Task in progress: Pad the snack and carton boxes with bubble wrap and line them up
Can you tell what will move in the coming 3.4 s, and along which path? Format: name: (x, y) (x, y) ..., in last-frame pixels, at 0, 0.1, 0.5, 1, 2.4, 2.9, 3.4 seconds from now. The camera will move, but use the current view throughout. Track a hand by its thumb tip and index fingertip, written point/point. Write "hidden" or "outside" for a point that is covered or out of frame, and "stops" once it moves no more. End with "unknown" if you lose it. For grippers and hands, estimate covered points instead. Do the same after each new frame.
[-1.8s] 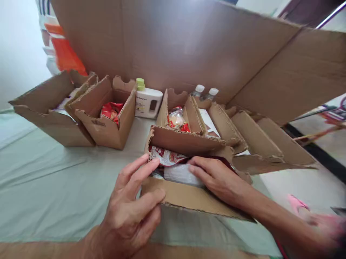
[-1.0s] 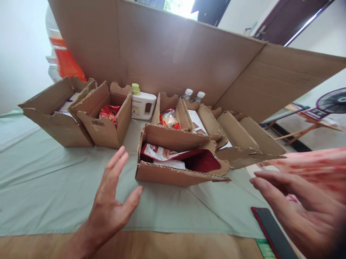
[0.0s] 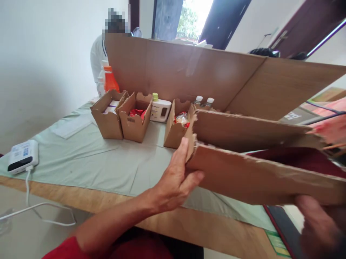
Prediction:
cardboard box with maroon and white snack pouch: (259, 164) (222, 159) (198, 155) (146, 148) (157, 133) (162, 118) (148, 111)
bubble wrap piece: hidden hidden hidden hidden (163, 134) (167, 116) (160, 115)
left hand: (195, 167)/(183, 134) (176, 166)/(167, 138) (163, 170)/(151, 146) (143, 185)/(125, 164) (162, 175)/(149, 155) (169, 144)/(158, 129) (131, 172)/(130, 160)

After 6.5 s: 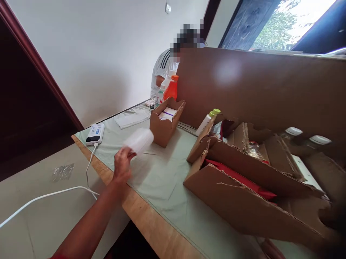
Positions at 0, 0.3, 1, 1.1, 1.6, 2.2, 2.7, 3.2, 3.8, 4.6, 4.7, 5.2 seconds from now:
long bubble wrap strip: (139, 141) (163, 191) (212, 253) (208, 236) (212, 254) outside outside (215, 248) (205, 240) (208, 245) (211, 249) (173, 213)
left hand: (133, 141)/(133, 141) (152, 185)/(152, 195) (194, 220)/(189, 209) (192, 222)/(190, 212) (191, 228)/(202, 237) outside/(197, 241) outside (175, 189)/(178, 177) (182, 240)/(186, 212) (167, 197)/(166, 193) (167, 197)/(166, 196) (173, 159)/(176, 143)

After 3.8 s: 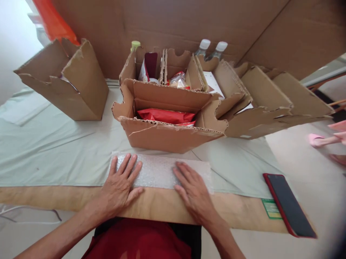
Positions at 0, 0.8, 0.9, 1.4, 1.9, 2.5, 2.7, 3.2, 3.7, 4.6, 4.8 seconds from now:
long bubble wrap strip: (159, 173) (161, 174) (162, 176) (123, 175) (110, 154) (115, 146) (111, 151) (111, 160) (112, 164) (105, 176) (117, 188)
left hand: (143, 185)/(141, 164) (118, 164)/(117, 162) (116, 165)/(116, 164) (103, 127)/(96, 106) (101, 188)/(107, 170) (105, 152)/(104, 137) (108, 180)/(110, 165) (102, 179)/(107, 169) (101, 172)/(104, 163) (93, 185)/(88, 165) (109, 189)/(105, 166)
right hand: (177, 184)/(172, 169) (201, 171)/(201, 170) (202, 173)/(203, 174) (144, 203)/(138, 188) (131, 173)/(127, 165) (133, 168)/(121, 164) (131, 172)/(119, 172) (126, 181)/(117, 177) (123, 176)/(116, 169) (118, 178)/(110, 174) (123, 198)/(121, 176)

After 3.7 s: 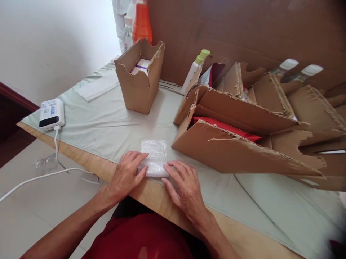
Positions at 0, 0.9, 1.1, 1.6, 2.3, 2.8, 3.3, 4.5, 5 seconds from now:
cardboard box with red snack bags: (234, 137) (234, 137) (234, 137) (244, 138) (233, 151) (241, 144) (228, 140) (203, 160) (158, 135)
long bubble wrap strip: (154, 160) (147, 169) (157, 185) (300, 223) (199, 129) (194, 132) (196, 132) (158, 154) (132, 147)
left hand: (145, 164)/(149, 157) (141, 174)/(134, 153) (154, 184)/(148, 159) (210, 141)/(232, 133) (194, 155)/(214, 155) (197, 156)/(217, 149) (189, 143)/(178, 121) (158, 174)/(151, 168) (135, 161)/(128, 155)
right hand: (166, 176)/(161, 167) (162, 176)/(155, 170) (167, 198)/(166, 175) (333, 237)/(311, 209) (205, 120)/(203, 126) (200, 126)/(201, 130) (299, 187)/(317, 168) (242, 199)/(240, 175) (199, 152)/(205, 126)

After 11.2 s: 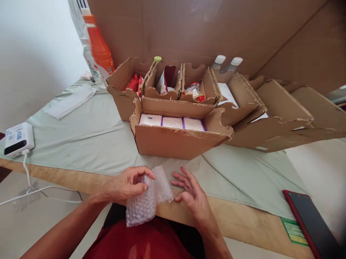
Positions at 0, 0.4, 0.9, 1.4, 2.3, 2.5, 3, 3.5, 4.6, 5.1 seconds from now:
cardboard box with white and purple cartons: (178, 130) (178, 130) (178, 130) (178, 130) (178, 130) (178, 130) (178, 130) (178, 130) (178, 130) (187, 144)
short bubble wrap sheet: (147, 196) (156, 199) (161, 175) (158, 174) (161, 175) (163, 175) (223, 119) (180, 118) (175, 120) (184, 135)
left hand: (150, 190)/(153, 181) (145, 195)/(156, 185) (134, 167)/(142, 158) (143, 181)/(149, 167) (134, 170)/(131, 171) (135, 174)/(135, 169) (132, 136)/(144, 120) (168, 112)/(139, 126) (135, 135)/(129, 113) (152, 160)/(148, 139)
right hand: (181, 188)/(179, 169) (183, 181)/(184, 167) (206, 177)/(213, 165) (161, 186)/(166, 166) (185, 179)/(186, 180) (187, 184)/(191, 177) (265, 152)/(270, 141) (211, 126)/(218, 130) (232, 143)/(231, 133) (218, 162)/(217, 164)

